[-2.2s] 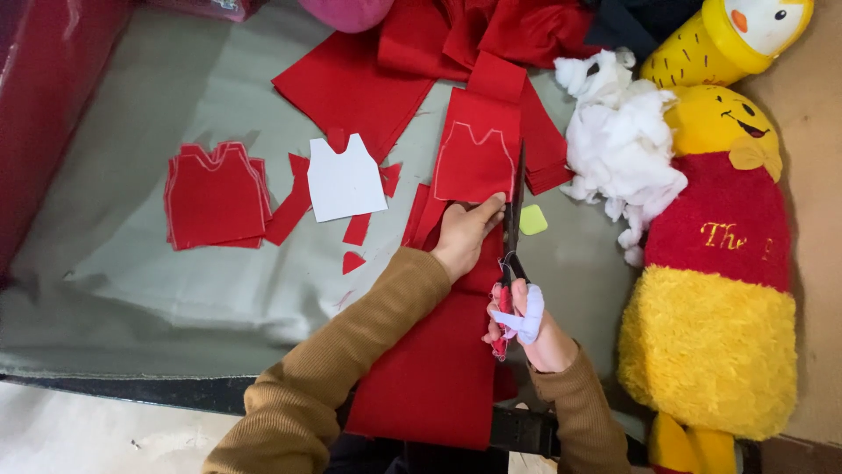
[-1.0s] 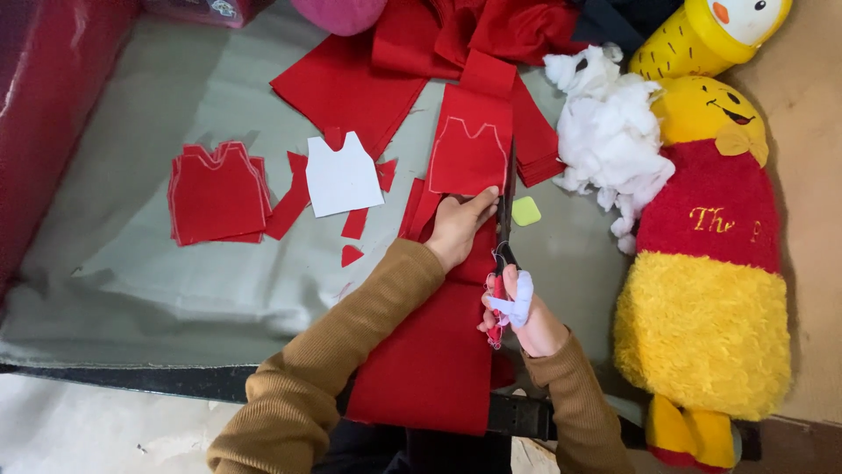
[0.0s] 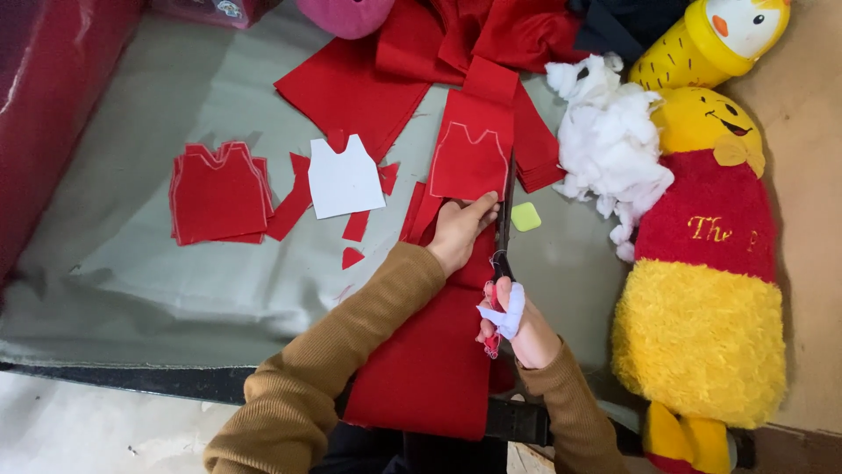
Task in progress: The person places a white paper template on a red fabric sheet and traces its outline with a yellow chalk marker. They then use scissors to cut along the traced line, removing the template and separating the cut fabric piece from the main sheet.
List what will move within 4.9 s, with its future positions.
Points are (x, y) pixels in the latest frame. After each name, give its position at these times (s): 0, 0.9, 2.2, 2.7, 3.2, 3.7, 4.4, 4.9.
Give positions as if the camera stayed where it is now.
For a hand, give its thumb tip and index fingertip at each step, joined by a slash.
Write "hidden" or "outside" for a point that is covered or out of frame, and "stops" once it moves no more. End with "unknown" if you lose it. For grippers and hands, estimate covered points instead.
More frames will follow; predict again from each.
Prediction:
large scissors with cloth-wrapped handles: (500, 257) (501, 258) (507, 248) (508, 249) (509, 252) (509, 246) stops
left hand: (495, 195)/(483, 199) (496, 196)/(484, 201) (502, 202)/(496, 203) (500, 202)/(494, 202) (502, 202)/(495, 202) (504, 204)/(499, 205) stops
right hand: (505, 280)/(489, 297) (506, 287)/(493, 294) (512, 271)/(497, 285) (513, 271)/(497, 281) (519, 275)/(499, 289) (517, 267)/(499, 282) stops

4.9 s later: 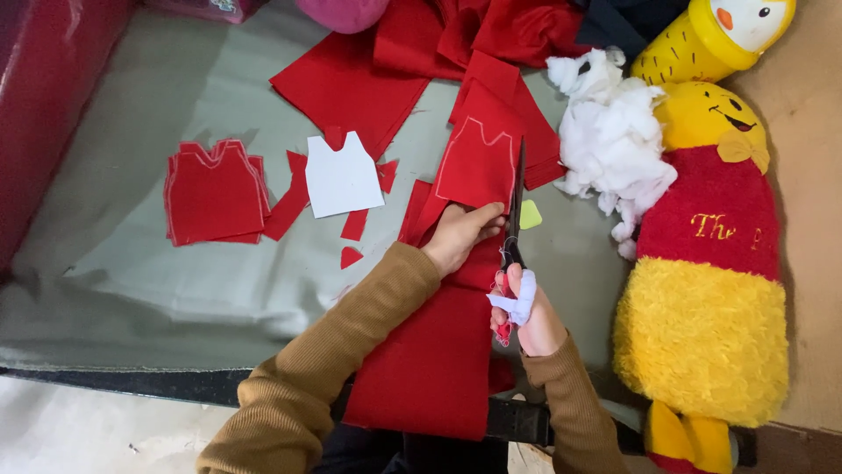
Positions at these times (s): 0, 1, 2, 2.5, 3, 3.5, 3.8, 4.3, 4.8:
large scissors with cloth-wrapped handles: (510, 245) (510, 248) (518, 238) (521, 237) (527, 239) (527, 239) (526, 235) stops
left hand: (503, 208)/(498, 208) (501, 194)/(497, 207) (507, 210)/(498, 220) (504, 208)/(496, 221) (505, 209)/(498, 221) (506, 210)/(498, 222) (511, 212)/(499, 227) stops
right hand: (518, 264)/(500, 281) (517, 272)/(505, 288) (526, 259)/(513, 277) (530, 259)/(518, 278) (539, 264)/(525, 278) (540, 263)/(525, 277) (544, 256)/(523, 271) (540, 254)/(519, 270) (537, 254)/(518, 268)

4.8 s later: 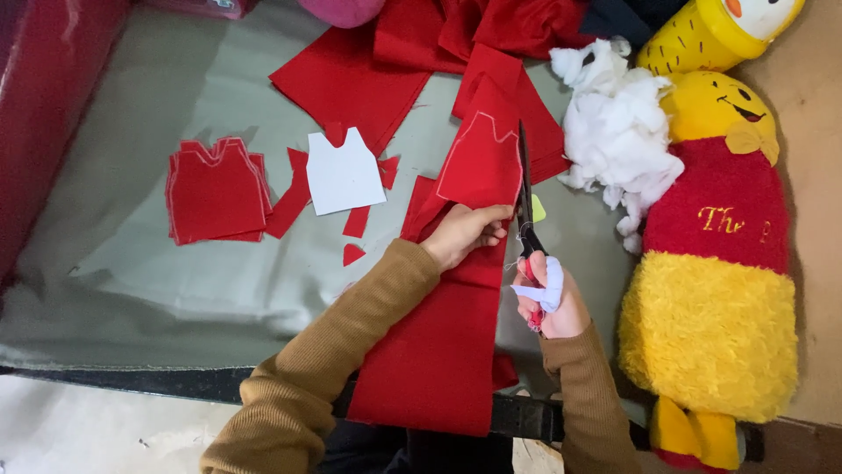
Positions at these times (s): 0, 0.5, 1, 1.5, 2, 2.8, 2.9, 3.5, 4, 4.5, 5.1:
large scissors with cloth-wrapped handles: (526, 229) (525, 228) (527, 224) (527, 221) (528, 219) (520, 224) (520, 225) (511, 236) (512, 245) (519, 239) (524, 241)
red fabric with chalk vest outline: (482, 163) (481, 164) (484, 164) (484, 165) (485, 165) (466, 155) (465, 157) (455, 153) (450, 157) (449, 163) (447, 167)
left hand: (514, 208)/(501, 227) (514, 207)/(499, 226) (515, 210)/(500, 229) (515, 211)/(502, 228) (515, 211)/(503, 228) (491, 171)/(482, 191) (495, 178)/(482, 199) (457, 148)/(454, 154) (472, 164)/(453, 163) (485, 182)/(468, 178) (488, 187)/(472, 181)
right hand: (540, 251)/(520, 266) (536, 252)/(520, 266) (539, 245)/(522, 262) (538, 243)/(522, 260) (536, 241)/(522, 257) (527, 246)/(515, 264) (526, 248)/(516, 266) (536, 268)/(516, 278) (525, 274)/(519, 289) (535, 280)/(530, 275) (541, 284)/(533, 277)

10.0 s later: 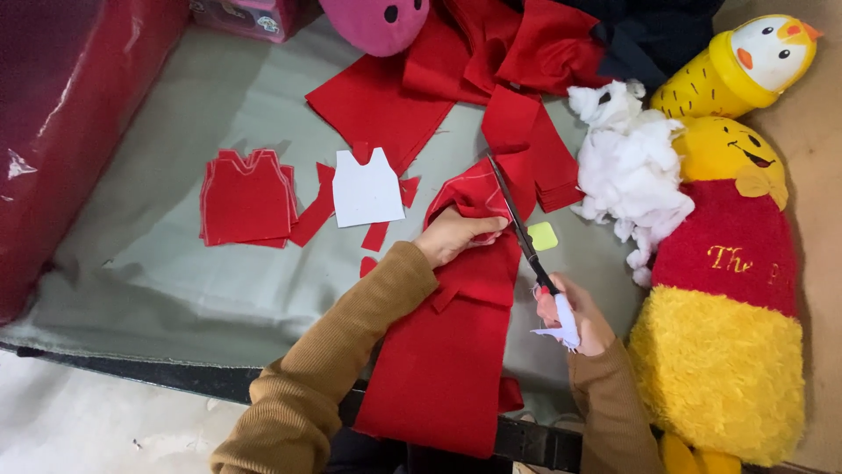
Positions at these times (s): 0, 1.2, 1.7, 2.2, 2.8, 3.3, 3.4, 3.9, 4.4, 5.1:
large scissors with cloth-wrapped handles: (533, 257) (533, 255) (532, 253) (532, 254) (538, 257) (537, 256) (538, 257) (539, 257) (539, 262) (563, 254)
red fabric with chalk vest outline: (470, 195) (472, 197) (473, 197) (473, 197) (477, 201) (476, 201) (477, 200) (478, 201) (472, 200) (470, 219)
left hand: (508, 223)/(496, 215) (509, 225)/(495, 218) (511, 229)/(498, 219) (511, 228)/(498, 218) (509, 235)/(495, 222) (509, 235)/(495, 218) (509, 236)/(495, 219) (509, 236)/(493, 218) (489, 183)/(470, 194) (488, 222)/(487, 221)
right hand: (541, 300)/(539, 300) (544, 302)/(538, 296) (541, 297)/(541, 296) (539, 297)/(540, 295) (550, 300)/(549, 300) (546, 292)/(549, 297) (546, 295)/(548, 297) (557, 299)/(553, 300) (554, 302)/(551, 297) (595, 292)/(581, 285)

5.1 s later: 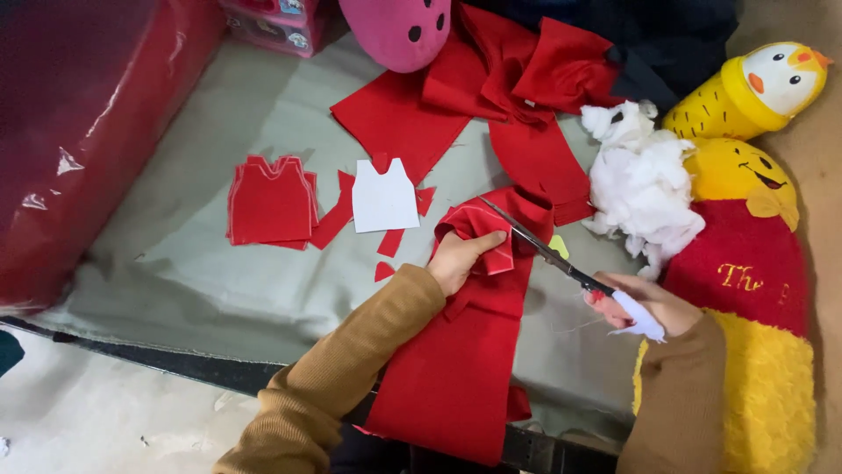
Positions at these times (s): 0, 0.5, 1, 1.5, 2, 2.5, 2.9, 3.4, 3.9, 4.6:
large scissors with cloth-wrapped handles: (571, 270) (565, 279) (583, 265) (634, 287) (610, 298) (551, 308) (547, 301) (552, 302) (547, 282) (555, 284)
red fabric with chalk vest outline: (482, 232) (483, 219) (519, 210) (502, 220) (479, 202) (500, 202) (506, 205) (503, 212) (494, 215) (499, 221)
left hand: (499, 235)/(498, 234) (490, 205)/(478, 210) (472, 232)/(460, 204) (447, 211)/(447, 194) (434, 198)/(430, 193) (463, 212)/(464, 195) (471, 225)/(475, 210) (481, 238)/(481, 232) (463, 246)/(475, 238) (475, 253)/(484, 245)
right hand: (602, 308)/(588, 301) (589, 310)/(579, 308) (593, 305)/(591, 304) (630, 330)/(621, 331) (622, 351)/(624, 354) (598, 346)/(565, 350) (585, 338)/(558, 344) (575, 332)/(571, 347) (606, 322)/(577, 294) (620, 323)/(588, 294)

